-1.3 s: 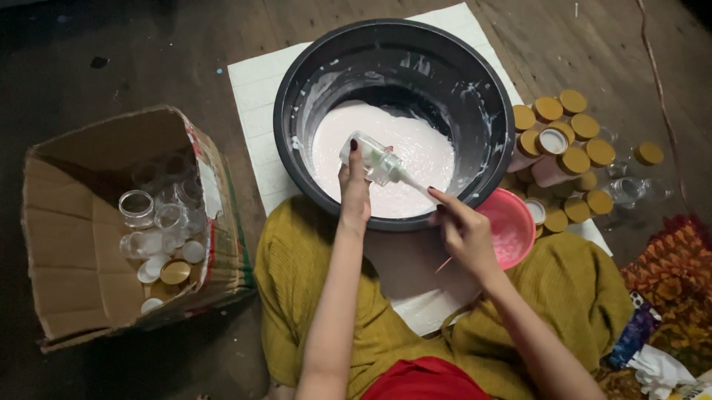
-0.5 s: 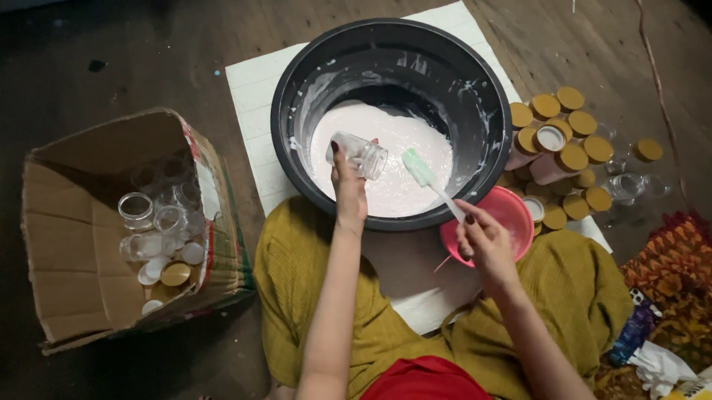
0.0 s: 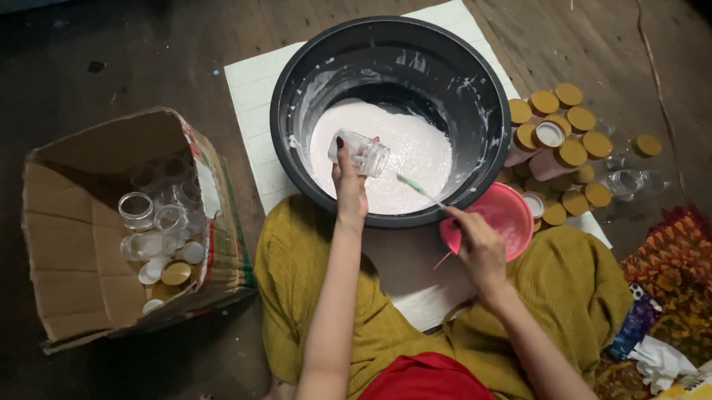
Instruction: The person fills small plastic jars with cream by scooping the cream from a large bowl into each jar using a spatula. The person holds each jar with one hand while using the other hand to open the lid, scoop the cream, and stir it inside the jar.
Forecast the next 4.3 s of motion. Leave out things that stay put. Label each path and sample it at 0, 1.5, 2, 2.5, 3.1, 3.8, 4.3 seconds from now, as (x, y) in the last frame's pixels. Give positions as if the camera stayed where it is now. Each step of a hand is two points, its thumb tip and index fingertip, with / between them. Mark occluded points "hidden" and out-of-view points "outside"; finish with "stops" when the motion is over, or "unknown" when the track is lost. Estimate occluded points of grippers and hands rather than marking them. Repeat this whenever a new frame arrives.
green-headed spatula with clear handle: (431, 198) (429, 175) (424, 202) (430, 200) (432, 192) (427, 188) (438, 179)
left hand: (339, 141)/(353, 135) (349, 139)/(361, 140) (341, 137)/(359, 138) (337, 142)/(354, 139) (357, 142)/(350, 142) stops
right hand: (462, 226)/(446, 208) (461, 205)/(452, 188) (467, 232)/(452, 214) (465, 224)/(450, 209) (466, 211)/(457, 200) (457, 210)/(449, 206) (459, 211)/(458, 195)

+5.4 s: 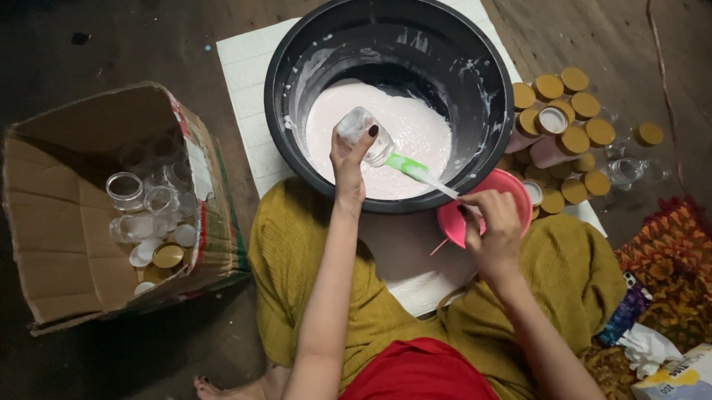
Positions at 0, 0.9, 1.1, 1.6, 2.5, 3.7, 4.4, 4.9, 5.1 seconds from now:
clear plastic jar: (366, 136) (370, 135) (370, 136) (359, 136) (383, 146) (398, 148) (393, 148) (383, 162) (388, 156)
green-headed spatula with clear handle: (431, 181) (416, 189) (422, 187) (435, 190) (414, 162) (434, 165) (421, 168) (407, 190) (407, 177)
left hand: (378, 132)/(356, 117) (389, 134)/(362, 114) (387, 134)/(361, 116) (345, 122)/(353, 120) (346, 131)/(369, 126) (386, 156)/(392, 120) (375, 160)/(382, 123) (373, 160)/(387, 130) (378, 163)/(383, 134)
right hand: (460, 204)/(460, 201) (446, 209)/(442, 205) (450, 210)/(443, 202) (465, 210)/(458, 201) (461, 191)/(436, 183) (456, 187)/(445, 172) (447, 180)/(443, 178) (417, 199)/(421, 194) (436, 190)/(431, 191)

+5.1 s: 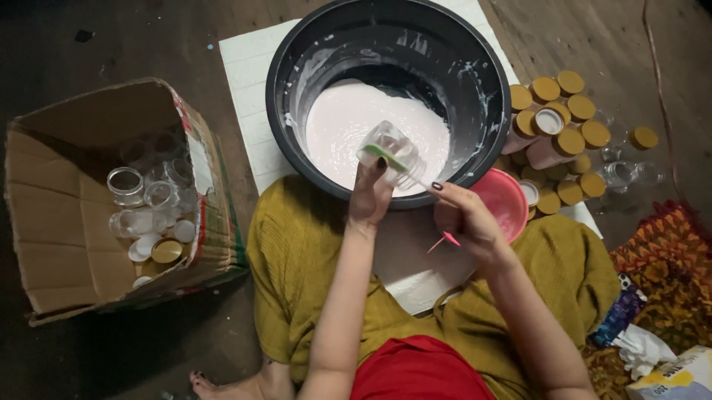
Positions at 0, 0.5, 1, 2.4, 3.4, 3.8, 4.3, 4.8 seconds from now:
clear plastic jar: (390, 154) (388, 158) (391, 150) (386, 146) (394, 149) (390, 147) (404, 134) (387, 155)
green-headed spatula with clear handle: (409, 176) (415, 172) (411, 174) (414, 169) (419, 166) (409, 166) (428, 160) (410, 179)
right hand: (438, 188)/(433, 190) (432, 188)/(436, 183) (437, 182)/(437, 192) (422, 184)/(428, 174) (426, 178)/(434, 172) (435, 180)/(430, 182) (433, 171)/(441, 164) (423, 189)/(425, 184)

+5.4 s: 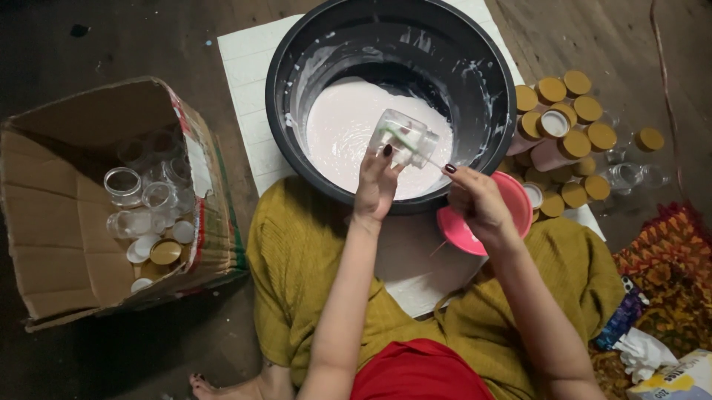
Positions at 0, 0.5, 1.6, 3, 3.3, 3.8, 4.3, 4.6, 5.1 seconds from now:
clear plastic jar: (404, 138) (390, 155) (389, 158) (392, 145) (399, 145) (382, 155) (400, 144) (399, 142) (389, 155)
green-headed spatula with clear handle: (426, 158) (411, 180) (410, 183) (411, 165) (431, 157) (403, 179) (424, 158) (427, 163) (412, 175)
right hand: (449, 168)/(451, 178) (424, 193)/(427, 185) (428, 192)/(426, 188) (437, 178)/(440, 192) (446, 171)/(452, 165) (427, 192)/(424, 190) (449, 171)/(460, 187) (435, 174)/(445, 165) (435, 186)/(431, 186)

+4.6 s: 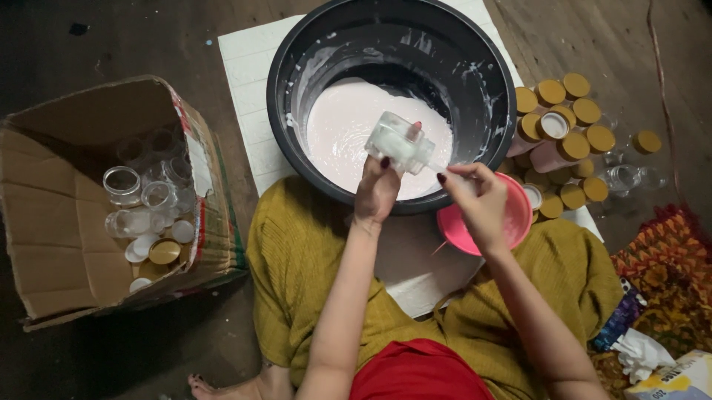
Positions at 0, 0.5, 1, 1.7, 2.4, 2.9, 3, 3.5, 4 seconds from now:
clear plastic jar: (399, 142) (390, 156) (407, 145) (389, 156) (390, 152) (386, 153) (385, 152) (368, 144) (370, 145)
green-headed spatula with clear handle: (427, 163) (412, 176) (433, 159) (408, 179) (420, 171) (408, 173) (408, 174) (441, 174) (455, 183)
left hand: (386, 158)/(388, 124) (387, 157)/(389, 135) (399, 159)/(391, 130) (380, 156)/(385, 136) (367, 153)/(389, 126) (377, 153)/(386, 130) (373, 152)/(384, 133) (346, 144)/(360, 131) (352, 144)/(362, 132)
right hand: (435, 175)/(445, 166) (436, 187)/(431, 187) (444, 173)/(450, 166) (437, 191)/(434, 193) (428, 185)/(434, 178) (435, 182)/(442, 196) (432, 184)/(449, 200) (467, 204)/(461, 192) (475, 208)/(464, 194)

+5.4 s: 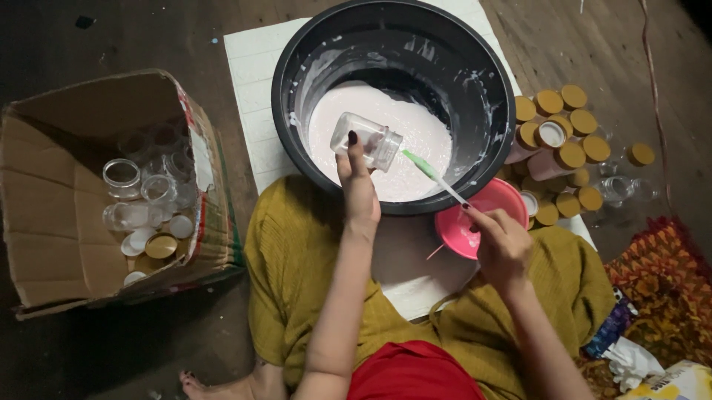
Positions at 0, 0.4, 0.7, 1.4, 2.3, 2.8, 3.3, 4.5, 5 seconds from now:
green-headed spatula with clear handle: (441, 182) (426, 170) (416, 180) (458, 169) (448, 168) (430, 181) (415, 191) (434, 184) (428, 171)
left hand: (356, 136)/(354, 128) (366, 137)/(365, 128) (366, 139)/(362, 125) (327, 148)/(342, 124) (346, 145)/(355, 127) (354, 143)/(373, 130) (356, 144)/(373, 128) (354, 145)/(360, 131) (356, 145)/(364, 130)
right hand: (484, 217)/(462, 208) (479, 204)/(452, 192) (463, 205)/(448, 189) (485, 205)/(480, 186) (497, 218)/(470, 191) (487, 209)/(457, 203) (458, 217)/(444, 201) (488, 218)/(466, 211) (474, 200)/(455, 180)

